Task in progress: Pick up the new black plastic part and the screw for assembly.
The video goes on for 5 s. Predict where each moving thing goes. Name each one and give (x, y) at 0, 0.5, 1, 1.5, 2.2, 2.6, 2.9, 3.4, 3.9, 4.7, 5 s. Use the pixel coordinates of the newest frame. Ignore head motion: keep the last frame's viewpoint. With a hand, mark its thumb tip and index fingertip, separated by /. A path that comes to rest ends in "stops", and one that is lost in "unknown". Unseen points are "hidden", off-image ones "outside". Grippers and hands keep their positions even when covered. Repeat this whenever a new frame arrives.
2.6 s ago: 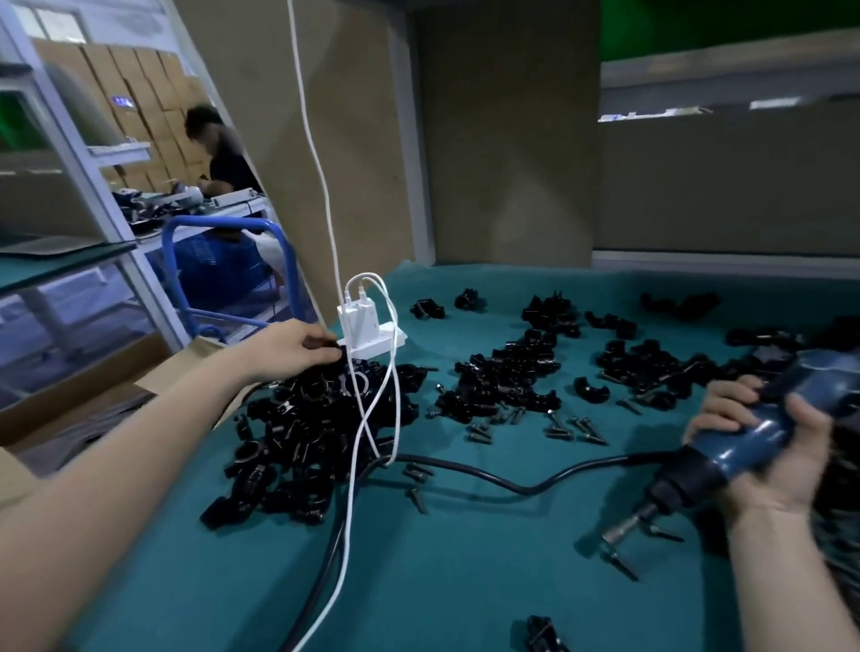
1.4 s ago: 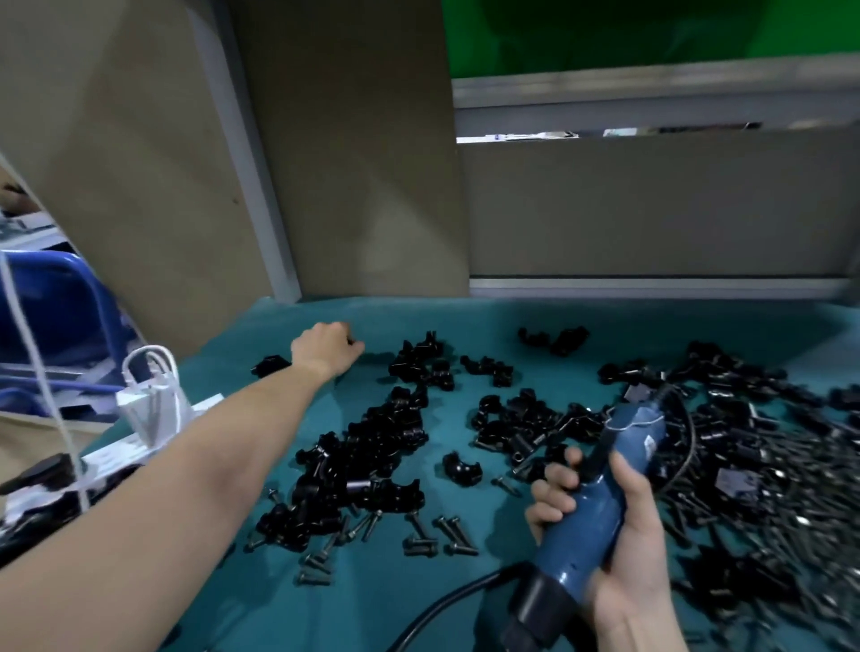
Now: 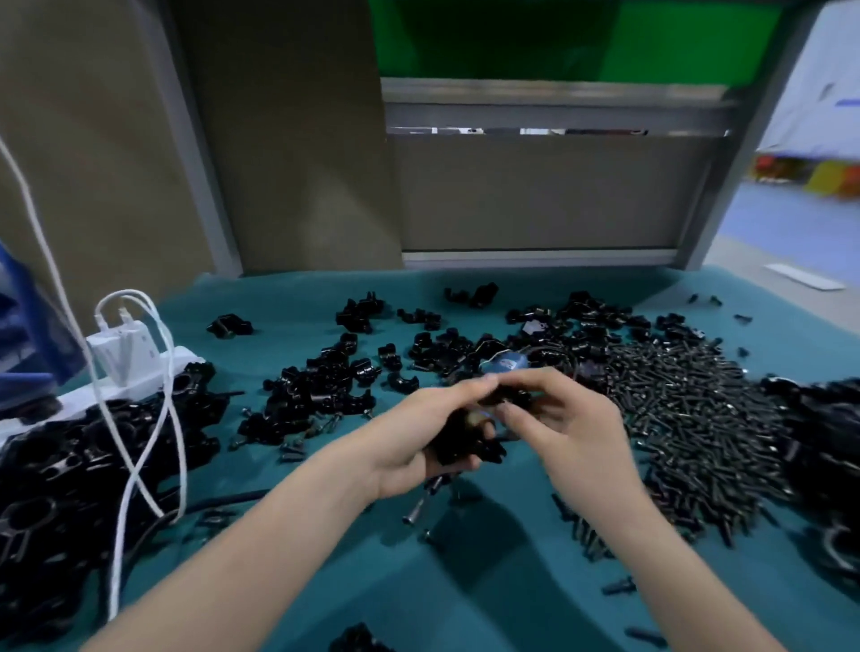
black plastic clamp: (470, 430) (492, 422) (499, 407) (496, 402) (497, 406) (512, 422) (532, 463) (523, 479) (525, 476) (513, 472) (514, 471)
left hand: (503, 379)/(515, 411) (493, 422)/(513, 405) (519, 433)/(512, 406) (504, 421)/(515, 384) (527, 432)/(523, 396) (536, 441)/(528, 413) (527, 496)/(533, 461) (528, 516)/(525, 482) (522, 511)/(525, 477) (515, 503)/(514, 473) (515, 499)/(514, 475)
right hand: (495, 410)/(493, 380) (529, 432)/(528, 400) (540, 422)/(534, 390) (526, 429)/(521, 401) (518, 435)/(522, 403) (519, 460)/(522, 405) (545, 493)/(531, 442) (531, 510)/(531, 468) (534, 505)/(536, 467) (665, 395)/(660, 392) (584, 414)/(577, 408)

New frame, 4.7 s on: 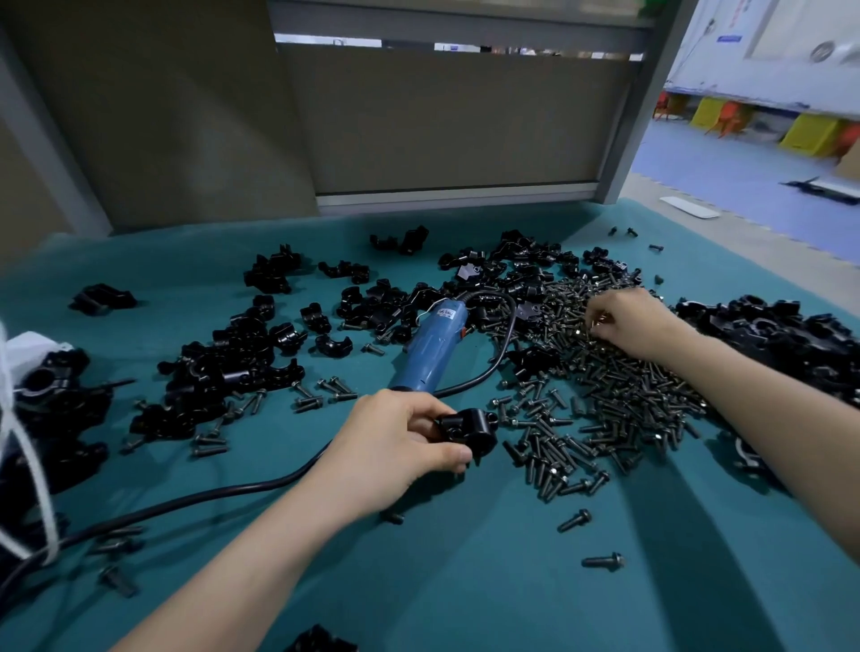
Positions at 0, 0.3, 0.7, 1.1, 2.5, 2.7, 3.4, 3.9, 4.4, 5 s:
black plastic clamp: (465, 430) (466, 429) (467, 430) (466, 430) (464, 427) (464, 427) (464, 427) (458, 431) (460, 423) (465, 350)
metal screw: hidden (523, 355) (492, 408) (489, 416) hidden hidden hidden hidden hidden hidden
metal screw: hidden hidden hidden hidden hidden hidden (542, 301) (440, 413) (435, 419) hidden
left hand: (468, 460)/(465, 430) (469, 456)/(465, 432) (469, 456)/(465, 432) (471, 457)/(466, 433) (464, 454)/(462, 433) (464, 454)/(462, 433) (467, 455)/(461, 434) (465, 455)/(463, 440) (462, 452)/(462, 430) (462, 371)/(478, 340)
right hand: (597, 327)/(592, 325) (530, 358)/(523, 353) (491, 402)/(493, 403) (481, 408)/(489, 411) (560, 338)/(566, 337) (565, 339)/(559, 332) (546, 309)/(539, 299) (447, 419)/(440, 409) (465, 433)/(441, 412) (475, 372)/(478, 319)

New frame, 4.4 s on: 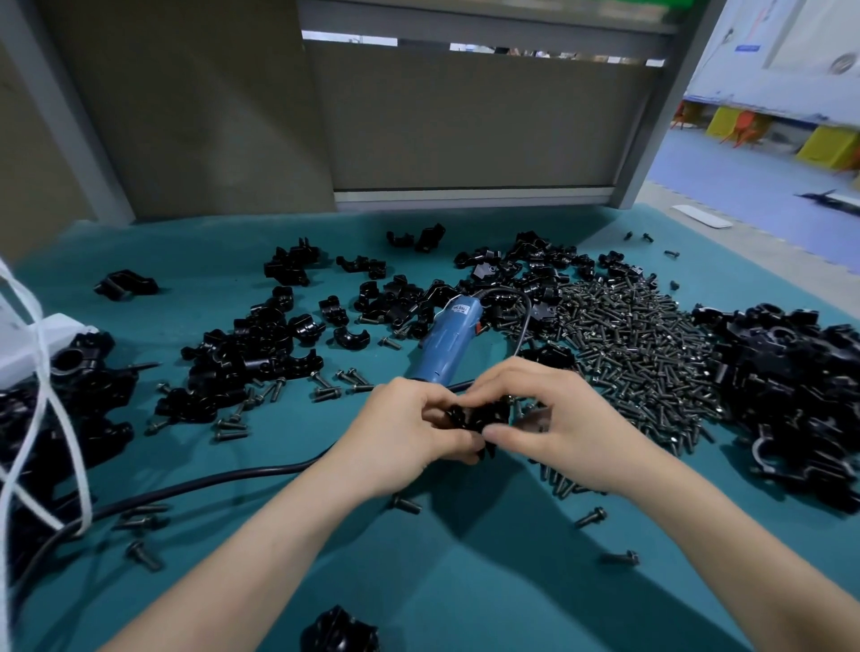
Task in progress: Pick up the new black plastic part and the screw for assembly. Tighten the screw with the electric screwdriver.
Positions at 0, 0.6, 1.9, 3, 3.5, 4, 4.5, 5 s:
blue electric screwdriver: (445, 347) (445, 347) (445, 347) (488, 320) (488, 313) (488, 306) (485, 300) (474, 292)
black plastic clamp: (478, 417) (491, 343) (459, 373) (315, 443) (313, 425) (310, 430) (309, 429) (301, 429)
left hand: (480, 445)/(480, 424) (489, 362)/(502, 334) (510, 368)/(508, 328) (321, 384)/(338, 429) (325, 398)/(341, 430) (326, 407)/(338, 441) (325, 401)/(329, 455) (318, 396)/(314, 461)
right hand: (483, 427)/(460, 405) (500, 364)/(505, 313) (458, 426)/(473, 342) (471, 270)/(475, 287) unknown

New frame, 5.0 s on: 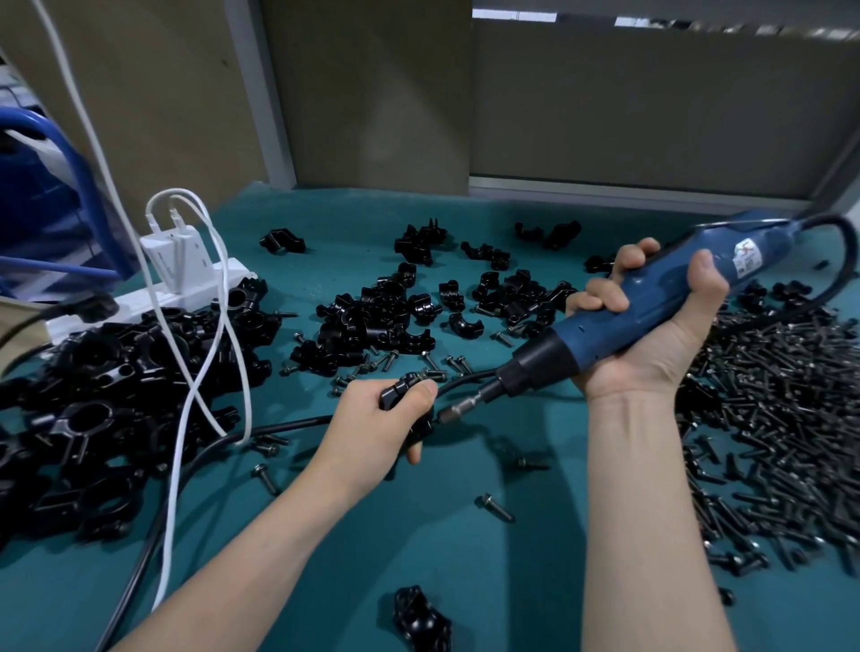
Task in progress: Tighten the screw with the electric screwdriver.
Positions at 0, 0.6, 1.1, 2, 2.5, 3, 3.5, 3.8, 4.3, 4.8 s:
blue electric screwdriver: (629, 307) (626, 303) (619, 300) (669, 329) (659, 322) (654, 321) (630, 327) (622, 322) (616, 323) (610, 320)
black plastic clamp: (410, 406) (407, 402) (405, 401) (411, 408) (423, 419) (421, 422) (423, 415) (418, 414) stops
left hand: (430, 378)/(417, 440) (425, 373)/(416, 433) (421, 372)/(420, 427) (443, 393)/(421, 428) (463, 424)/(448, 446) (460, 423)/(429, 447) (462, 428)/(417, 439) (459, 426)/(405, 437) stops
right hand: (707, 258)/(646, 246) (698, 252)/(638, 242) (690, 250)/(632, 239) (750, 281)/(694, 251) (737, 280)/(691, 257) (732, 277)/(686, 252) (703, 275)/(659, 266) (686, 270)/(650, 267) (672, 270)/(641, 269) (665, 270)/(634, 268)

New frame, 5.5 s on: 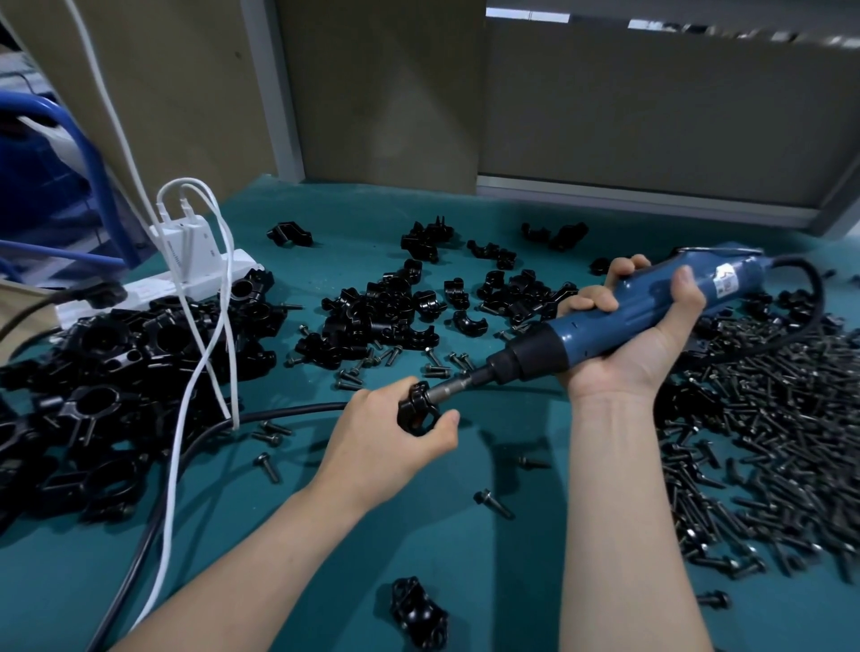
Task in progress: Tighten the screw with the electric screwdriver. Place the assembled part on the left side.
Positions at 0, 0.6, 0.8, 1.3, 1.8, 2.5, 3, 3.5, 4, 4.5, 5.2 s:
blue electric screwdriver: (609, 320) (639, 345) (644, 343) (643, 316) (643, 319) hidden hidden hidden (596, 366) (557, 386) (548, 370)
black plastic clamp: (418, 409) (435, 421) (435, 422) (409, 403) (413, 411) hidden hidden hidden hidden hidden hidden
black plastic clamp: (419, 249) (419, 249) (419, 249) (419, 249) (419, 249) (419, 249) (419, 249) (419, 249) (425, 248) (410, 212) (499, 245)
left hand: (459, 415)/(405, 428) (477, 412)/(436, 441) (477, 401)/(423, 437) (417, 353)/(396, 420) (430, 371)/(405, 433) unknown
right hand: (668, 269)/(634, 264) (714, 313)/(678, 289) (721, 312)/(686, 284) (724, 267)/(671, 245) (717, 273)/(665, 249) unknown

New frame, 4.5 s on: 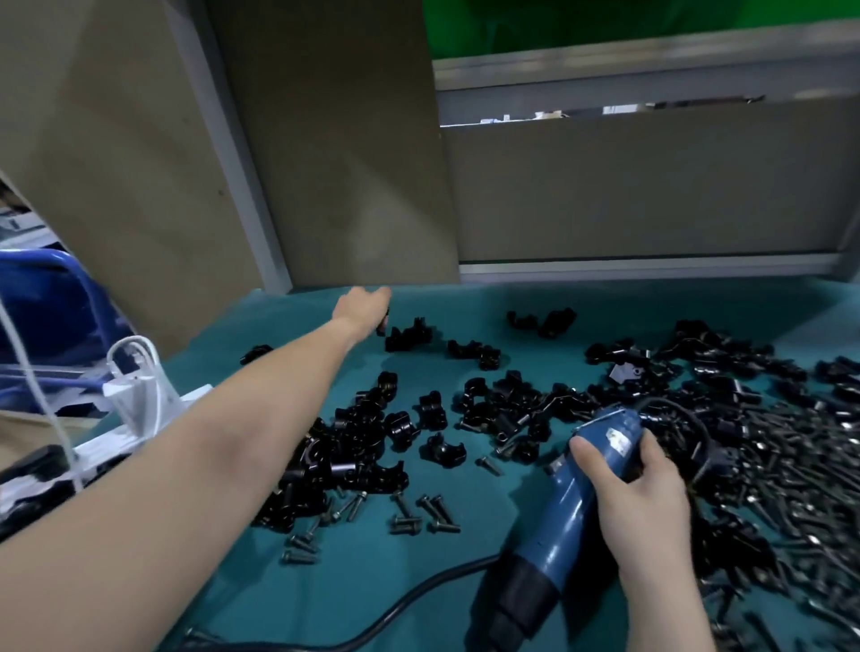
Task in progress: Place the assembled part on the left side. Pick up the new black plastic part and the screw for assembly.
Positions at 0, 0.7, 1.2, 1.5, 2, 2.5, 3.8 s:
blue electric screwdriver: (562, 518) (545, 502) (548, 531) stops
black plastic clamp: (382, 323) (463, 366) (587, 431) (561, 489) outside outside outside
left hand: (385, 293)/(384, 322) (487, 358)/(467, 357) (619, 377)/(593, 408) (563, 391)/(563, 453) outside outside outside
right hand: (573, 433)/(629, 413) (596, 428)/(626, 393) (632, 437)/(611, 404) (616, 435)/(608, 421) outside outside outside

